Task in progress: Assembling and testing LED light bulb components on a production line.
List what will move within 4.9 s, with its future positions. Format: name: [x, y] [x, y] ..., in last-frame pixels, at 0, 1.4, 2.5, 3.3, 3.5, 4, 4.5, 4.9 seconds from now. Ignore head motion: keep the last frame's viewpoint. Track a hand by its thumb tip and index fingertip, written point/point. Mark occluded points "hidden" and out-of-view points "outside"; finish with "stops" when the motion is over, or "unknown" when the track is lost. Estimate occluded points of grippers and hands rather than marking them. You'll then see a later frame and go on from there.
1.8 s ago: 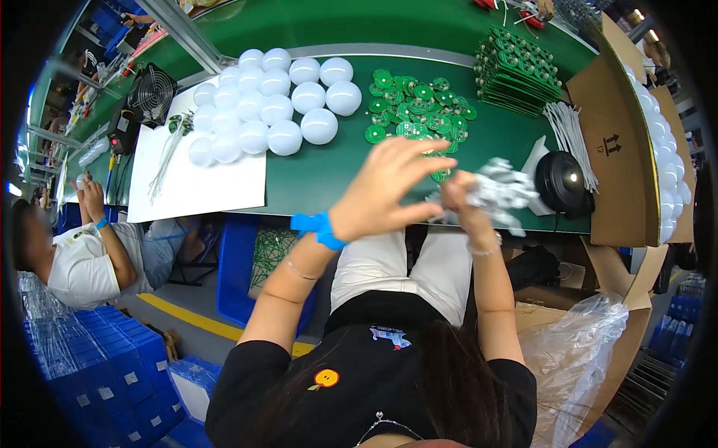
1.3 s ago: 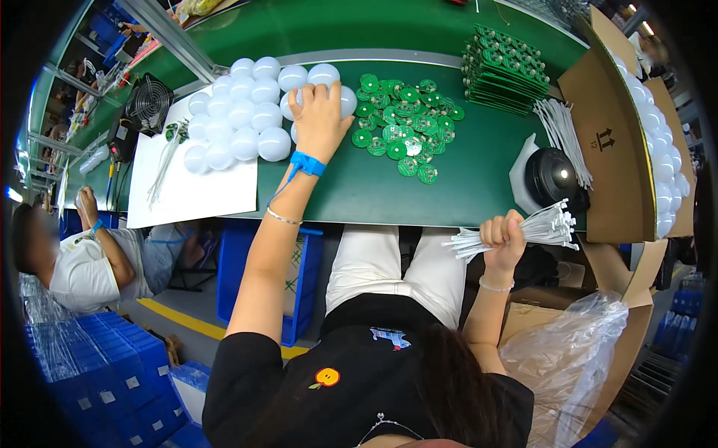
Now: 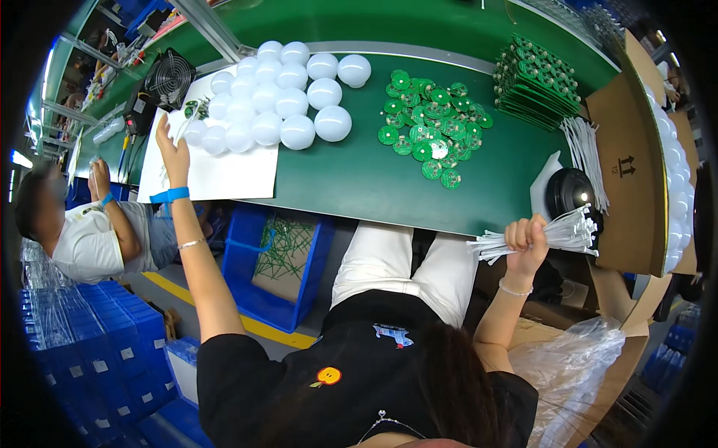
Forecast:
bundle of white wires: hidden [499, 231] [443, 233] [498, 183] [491, 179] [495, 194] [487, 209] [526, 214]
white light bulb: [353, 71] [196, 158] stops
left hand: [182, 139]/[168, 113] [208, 165]/[187, 148] [455, 252]/[462, 232] [474, 125]/[479, 113] [469, 133]/[470, 122] [456, 152]/[460, 148] [460, 197]/[468, 191] [428, 174]/[436, 159]

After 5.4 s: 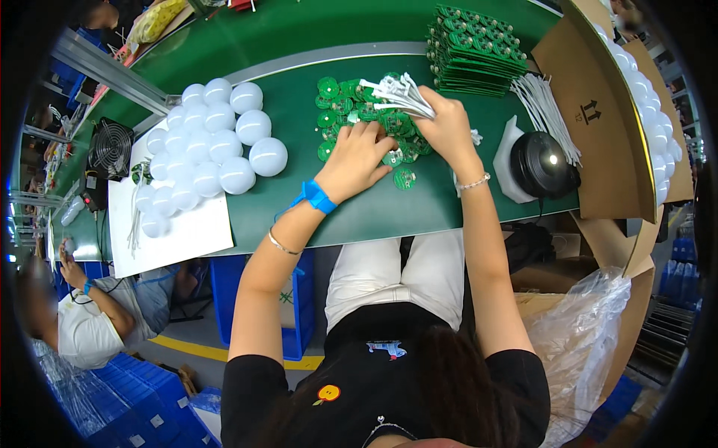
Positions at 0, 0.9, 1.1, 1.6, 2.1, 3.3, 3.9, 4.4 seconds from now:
bundle of white wires: [424, 110] [454, 127] [468, 207] [397, 304] [403, 294] [396, 286] [464, 222] [492, 229]
round green circuit board: hidden [380, 129] [345, 164] [352, 268] [386, 258] [381, 261] [334, 203] [299, 199]
white wire with connectors: hidden hidden hidden hidden hidden hidden [384, 226] [364, 186]
left hand: [387, 168]/[392, 149] [394, 135]/[386, 115] [359, 176]/[351, 144] [358, 272]/[353, 255] [378, 274]/[379, 248] [381, 280]/[374, 256] [332, 210]/[324, 212] [336, 191]/[323, 185]
right hand: [413, 111]/[410, 96] [440, 121]/[439, 105] [438, 204]/[433, 185] [372, 278]/[374, 264] [403, 267]/[401, 250] [387, 269]/[391, 248] [450, 200]/[432, 205] [496, 214]/[477, 211]

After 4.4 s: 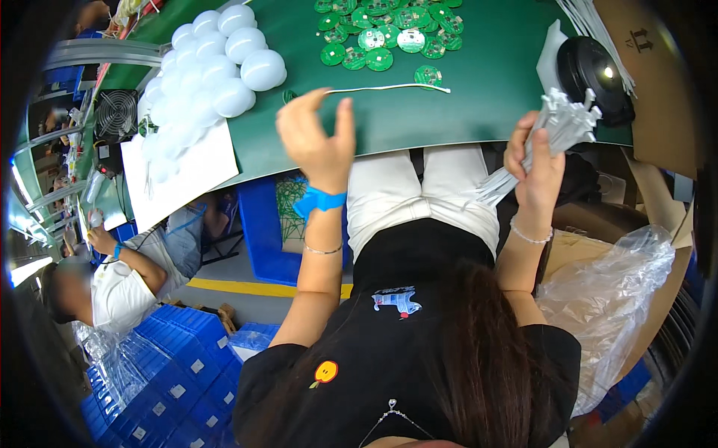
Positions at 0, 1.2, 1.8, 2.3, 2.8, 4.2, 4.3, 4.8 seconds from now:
bundle of white wires: [538, 146] [490, 158] [479, 236] [469, 235] [450, 226] [509, 147] [518, 152] [510, 147]
round green circuit board: hidden [443, 136] [435, 196] [437, 194] [428, 189] [300, 73] stops
left hand: [344, 99]/[326, 93] [450, 140]/[441, 123] [438, 197]/[438, 179] [438, 201]/[440, 179] [422, 212]/[422, 182] [373, 61]/[370, 56] [371, 59]/[369, 55] [416, 104]/[432, 105]
right hand: [542, 127]/[519, 122] [463, 152]/[460, 144] [452, 196]/[463, 182] [451, 198]/[460, 179] [451, 201]/[447, 180] [493, 142]/[488, 136] [499, 140]/[497, 132] [477, 141]/[479, 131]

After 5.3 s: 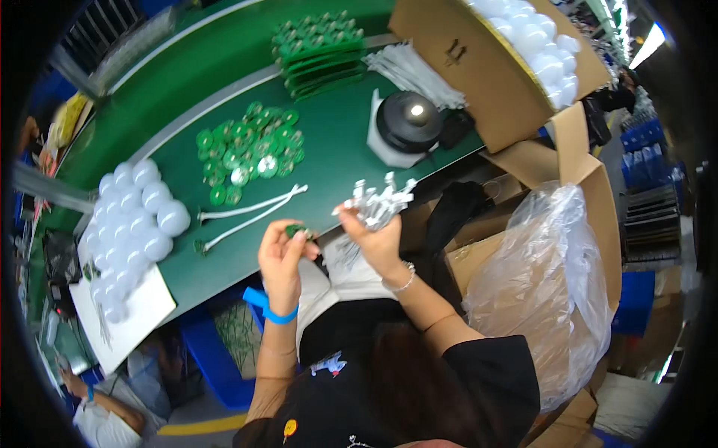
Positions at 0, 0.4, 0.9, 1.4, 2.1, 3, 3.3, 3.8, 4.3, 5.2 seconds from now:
bundle of white wires: [374, 213] [364, 230] [323, 252] [316, 246] [350, 219] [353, 227] [339, 260] [340, 271] [330, 280] [327, 276]
round green circuit board: [298, 233] [302, 235] hidden hidden [300, 226] [309, 233] [315, 236] [304, 245] stops
left hand: [302, 233]/[298, 223] [312, 235]/[304, 227] [308, 249]/[301, 236] [306, 250]/[299, 238] [304, 232]/[298, 216] [310, 240]/[304, 223] [316, 255]/[308, 235] [304, 259]/[296, 242] [311, 273]/[298, 250] [314, 266]/[300, 241]
right hand: [341, 212]/[345, 205] [334, 235]/[338, 231] [319, 250]/[326, 241] [318, 245]/[318, 231] [321, 224]/[322, 214] [324, 232]/[330, 223] [322, 240]/[326, 230] [316, 260]/[315, 240] stops

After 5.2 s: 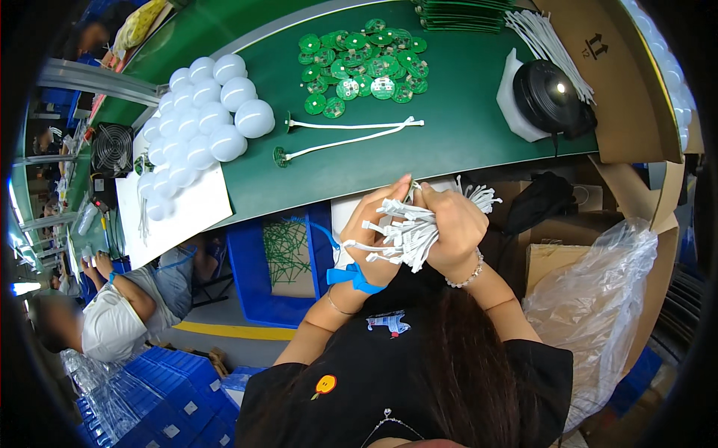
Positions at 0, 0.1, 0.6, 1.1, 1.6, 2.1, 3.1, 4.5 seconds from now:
bundle of white wires: [424, 227] [424, 230] [405, 197] [533, 183] [519, 185] [478, 197] [462, 193] [448, 182]
round green circuit board: [409, 190] [409, 192] [336, 167] [283, 151] hidden hidden [292, 146] [292, 146]
white wire with connectors: hidden hidden hidden [328, 161] [352, 116] stops
left hand: [411, 211]/[407, 180] [410, 214]/[406, 183] [391, 195]/[387, 184] [293, 147]/[284, 144] [304, 124]/[297, 111] [314, 106]/[310, 93] [414, 180]/[413, 170] [413, 189]/[413, 176]
right hand: [419, 200]/[427, 185] [416, 204]/[425, 185] [416, 200]/[412, 183] [537, 155]/[524, 149] [524, 161]/[507, 162] [479, 166]/[467, 173] [447, 180]/[446, 181] [428, 185]/[438, 176]

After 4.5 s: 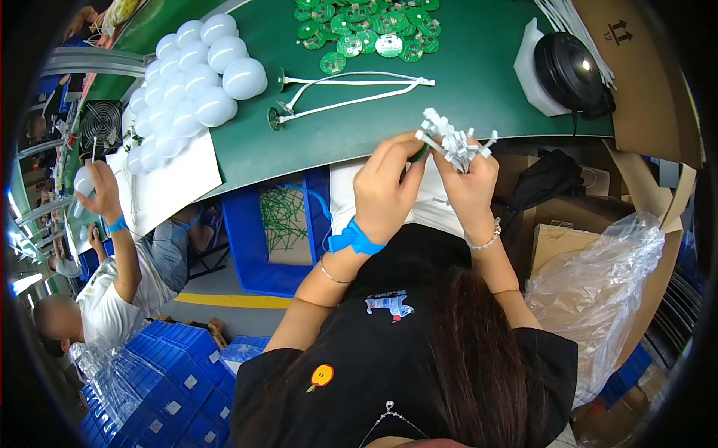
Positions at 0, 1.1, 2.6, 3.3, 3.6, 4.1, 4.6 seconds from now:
bundle of white wires: [458, 151] [455, 151] [492, 169] [477, 178] [476, 179] [459, 171] [451, 174]
round green circuit board: [418, 153] [417, 145] hidden hidden hidden [286, 96] [286, 96]
round green circuit board: [333, 64] [333, 64] hidden hidden [334, 39] hidden hidden
left hand: [419, 157]/[420, 142] [417, 153]/[414, 139] [324, 84]/[323, 71] [338, 59]/[323, 51] [333, 44]/[325, 42] [436, 165]/[439, 157] [431, 170]/[431, 162]
right hand: [435, 153]/[447, 144] [430, 150]/[435, 140] [490, 142]/[477, 147] [477, 170]/[454, 135] [474, 164]/[452, 128] [449, 166]/[439, 158] [441, 165]/[431, 160]

